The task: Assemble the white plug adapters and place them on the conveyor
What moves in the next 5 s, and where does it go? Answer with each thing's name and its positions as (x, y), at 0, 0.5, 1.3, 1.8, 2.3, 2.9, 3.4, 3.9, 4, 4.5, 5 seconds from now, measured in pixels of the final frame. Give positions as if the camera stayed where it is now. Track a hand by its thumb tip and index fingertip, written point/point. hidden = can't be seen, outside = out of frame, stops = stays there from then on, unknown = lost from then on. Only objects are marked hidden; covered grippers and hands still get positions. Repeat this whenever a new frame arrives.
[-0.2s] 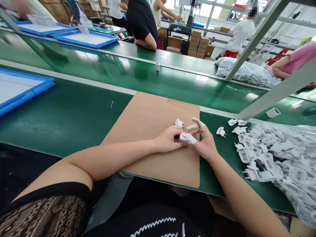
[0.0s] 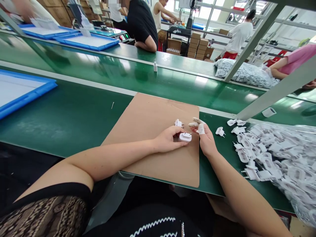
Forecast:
white plug adapter: (185, 137) (193, 110) (169, 85) (134, 70) stops
white two-pin plug cap: (179, 123) (185, 125) (194, 128) (193, 125) (190, 123) (190, 128) (191, 126) (190, 129) (190, 133) (188, 135) (205, 123)
white adapter housing: (269, 113) (269, 113) (269, 113) (269, 113) (269, 113) (269, 113) (269, 113) (269, 113) (269, 113) (215, 96) (219, 127)
left hand: (187, 144)/(187, 136) (187, 117)/(187, 111) (173, 94)/(166, 83) (188, 128)/(193, 122) (190, 127)/(189, 126) (188, 129)/(190, 128) (188, 125)/(186, 126) (187, 114)/(187, 113) (193, 109)/(193, 108) (211, 99)/(204, 98) (188, 128)/(189, 124)
right hand: (200, 124)/(194, 119) (183, 133)/(180, 129) (195, 125)/(194, 122) (193, 127)/(195, 120) (190, 132)/(189, 125) (193, 129)/(191, 127) (192, 129)/(193, 120) (195, 133)/(191, 128) (196, 137)/(193, 135) (195, 138)/(193, 138) (206, 121)/(203, 120)

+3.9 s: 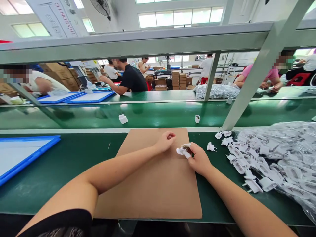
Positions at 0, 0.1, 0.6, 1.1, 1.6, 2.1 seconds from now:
white two-pin plug cap: (180, 151) (181, 154) (181, 157) (191, 142) (177, 153) (175, 153)
white adapter housing: (197, 119) (197, 119) (190, 118) (179, 147) (169, 156) (166, 156)
left hand: (175, 137)/(176, 136) (180, 131)/(180, 130) (194, 119)/(189, 118) (178, 150)/(178, 146) (179, 162)/(178, 158) (178, 161)/(177, 159)
right hand: (186, 154)/(181, 150) (188, 158)/(185, 156) (188, 158)/(186, 159) (190, 140)/(189, 139) (184, 154)/(177, 150) (182, 156)/(179, 159)

